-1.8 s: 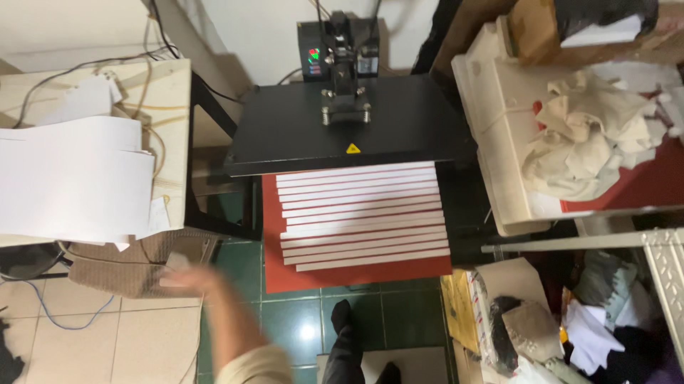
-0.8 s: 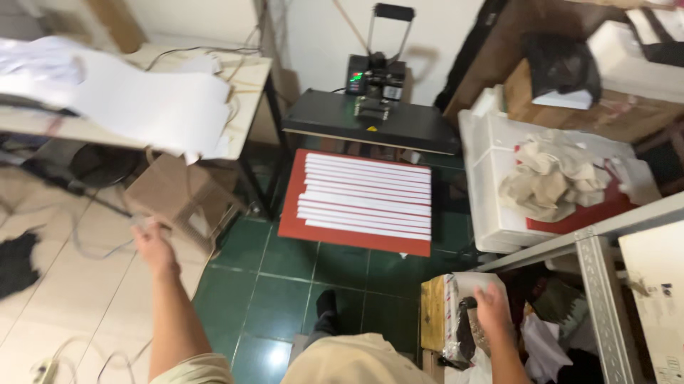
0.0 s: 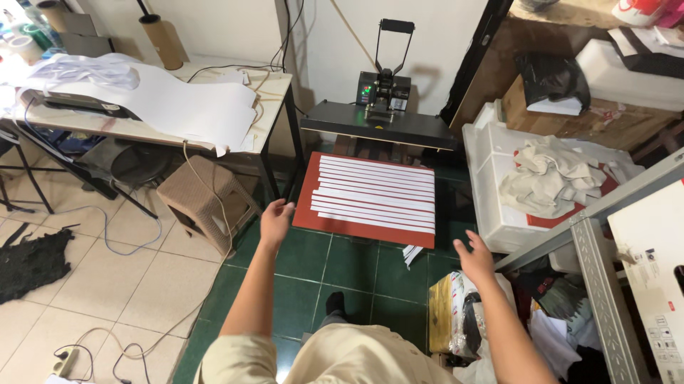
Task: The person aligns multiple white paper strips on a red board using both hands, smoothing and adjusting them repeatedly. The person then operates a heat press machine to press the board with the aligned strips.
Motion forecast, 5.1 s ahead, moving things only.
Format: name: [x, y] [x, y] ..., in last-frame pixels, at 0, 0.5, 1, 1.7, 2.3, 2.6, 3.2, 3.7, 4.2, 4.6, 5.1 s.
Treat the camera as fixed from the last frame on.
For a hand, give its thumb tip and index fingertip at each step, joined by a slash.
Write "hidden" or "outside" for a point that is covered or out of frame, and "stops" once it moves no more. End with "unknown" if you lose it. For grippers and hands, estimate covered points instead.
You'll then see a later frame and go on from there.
white paper strip: [376, 223] [376, 223] [376, 223] [376, 223] [376, 223] [376, 223] [376, 223] [377, 223] [354, 219] [352, 218] [364, 219]
left hand: [295, 198]/[287, 193] [324, 208]/[313, 196] [288, 214]/[277, 197] [279, 247]/[271, 238] [320, 224]/[318, 216] [326, 212]/[326, 209] [316, 208]/[315, 207] [318, 221]/[315, 219] [270, 208]/[270, 207] [242, 205]/[240, 193] [286, 219]/[288, 193]
right hand: [454, 236]/[467, 224] [424, 234]/[437, 218] [387, 236]/[399, 221] [360, 272]/[370, 260] [377, 250]/[382, 242] [370, 228]/[374, 223] [391, 223]/[395, 217] [384, 213]/[388, 209] [384, 219]/[388, 212] [399, 222]/[404, 216] [447, 229]/[450, 229]

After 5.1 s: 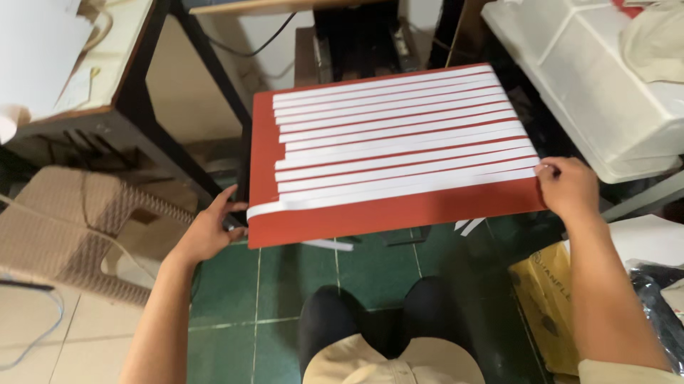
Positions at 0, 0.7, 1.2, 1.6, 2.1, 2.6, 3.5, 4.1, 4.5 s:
white paper strip: [408, 180] [408, 180] [408, 180] [413, 180] [382, 187] [396, 187] [396, 184] [389, 186] [389, 186]
left hand: [243, 234]/[232, 186] [245, 218]/[240, 178] [274, 219]/[281, 190] [286, 206]/[286, 195] [176, 206]/[178, 199] [304, 212]/[304, 202] [258, 197]/[263, 192] [245, 203]/[252, 194] [249, 194]/[254, 188]
right hand: [539, 165]/[542, 164] [526, 174]/[536, 176] [535, 175]/[542, 177] [473, 168]/[481, 164] [459, 181]/[465, 175] [507, 174]/[514, 167] [530, 157]/[531, 159] [519, 162]/[522, 164] [519, 164]/[520, 164]

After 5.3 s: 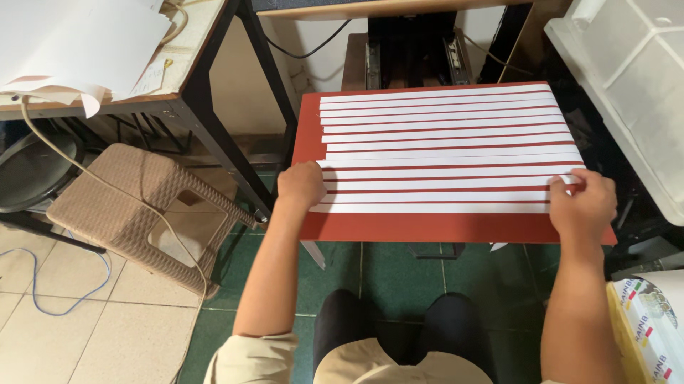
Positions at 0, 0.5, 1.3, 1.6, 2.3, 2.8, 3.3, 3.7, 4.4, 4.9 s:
white paper strip: [447, 183] [423, 187] [434, 185] [423, 186] stops
white paper strip: [449, 172] [449, 172] [449, 172] [449, 172] [449, 172] [449, 172] [445, 175] [421, 172] [438, 175] [420, 176]
left hand: [311, 185]/[311, 183] [185, 185]/[177, 180] [343, 195]/[337, 170] [355, 206]/[352, 183] [320, 198]/[305, 154] [314, 172]/[316, 170] [300, 174]/[300, 171] [232, 163]/[225, 160] [391, 196]/[375, 168] [372, 205]/[357, 171]
right hand: [559, 185]/[574, 179] [581, 186]/[589, 188] [588, 190]/[588, 185] [543, 194]/[542, 180] [538, 195]/[547, 186] [537, 191]/[546, 187] [541, 184]/[550, 177] [541, 188]/[553, 178] [542, 189]/[553, 175] [526, 188]/[535, 178]

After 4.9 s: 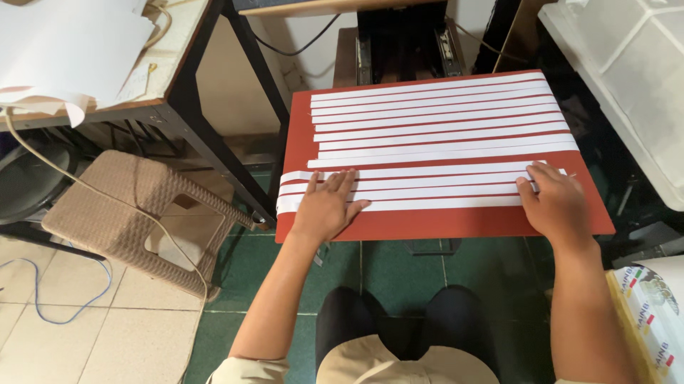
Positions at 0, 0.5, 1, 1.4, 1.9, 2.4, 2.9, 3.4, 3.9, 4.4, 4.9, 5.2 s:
white paper strip: [441, 156] [441, 156] [441, 156] [431, 157] [430, 157] [431, 156] [417, 161] [424, 160] stops
left hand: [367, 202]/[351, 169] [371, 200]/[352, 167] [363, 187]/[342, 156] [275, 161]/[266, 157] [301, 167]/[283, 172] [293, 165]/[295, 164] [248, 180]/[244, 168] [407, 191]/[386, 155] [401, 198]/[378, 160] [396, 195]/[375, 159] [335, 199]/[289, 160] [275, 198]/[270, 160]
right hand: [523, 179]/[531, 169] [525, 179]/[533, 173] [528, 177]/[540, 170] [530, 174]/[544, 162] [532, 174]/[546, 164] [531, 175]/[544, 165] [520, 176]/[541, 160] [525, 177]/[543, 162] [503, 184]/[519, 163] [514, 184]/[534, 167] [521, 182]/[538, 169] [525, 180]/[540, 168]

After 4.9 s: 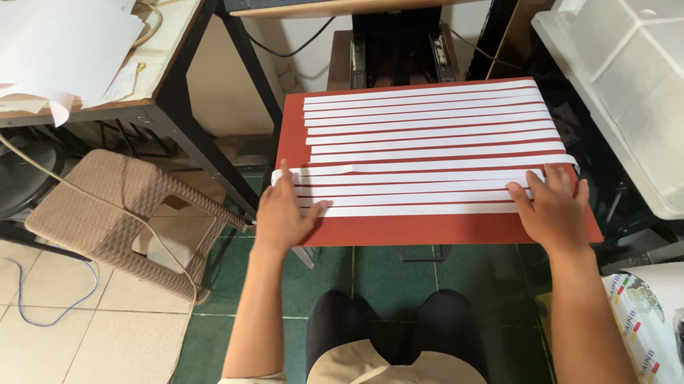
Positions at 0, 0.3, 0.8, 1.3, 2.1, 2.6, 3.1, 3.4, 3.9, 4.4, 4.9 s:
white paper strip: [436, 153] [436, 153] [436, 153] [436, 153] [436, 153] [436, 153] [436, 153] [436, 153] [436, 153] [437, 153] [402, 155]
left hand: [327, 203]/[281, 163] [265, 201]/[261, 163] [277, 193]/[276, 164] [347, 171]/[354, 158] [285, 174]/[293, 157] [292, 172]/[302, 156] [267, 176]/[274, 167] [273, 175]/[274, 163] [291, 173]/[292, 165] [311, 156]/[309, 158] [231, 163]/[234, 163]
right hand: [512, 189]/[529, 176] [516, 187]/[531, 175] [518, 184]/[537, 171] [527, 183]/[547, 168] [542, 177]/[547, 162] [506, 175]/[523, 167] [510, 184]/[520, 172] [516, 183]/[526, 172] [522, 174]/[530, 163] [535, 170]/[547, 153] [541, 169]/[549, 154]

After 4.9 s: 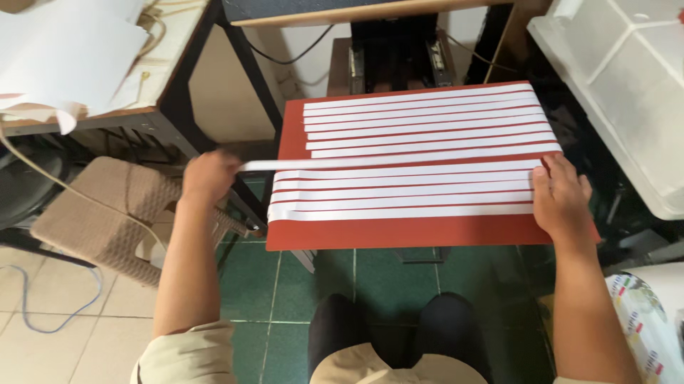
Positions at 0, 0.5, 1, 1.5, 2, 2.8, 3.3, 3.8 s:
left hand: [233, 169]/[235, 169] [377, 177]/[375, 159] [405, 183]/[395, 155] [462, 190]/[450, 152] [378, 187]/[358, 149] [379, 187]/[364, 151] [380, 192]/[363, 155] [389, 191]/[373, 155]
right hand: [539, 171]/[547, 156] [537, 172]/[549, 157] [536, 173]/[546, 160] [538, 171]/[548, 159] [532, 173]/[545, 160] [494, 180]/[518, 154] [491, 176]/[514, 152] [510, 166]/[529, 153]

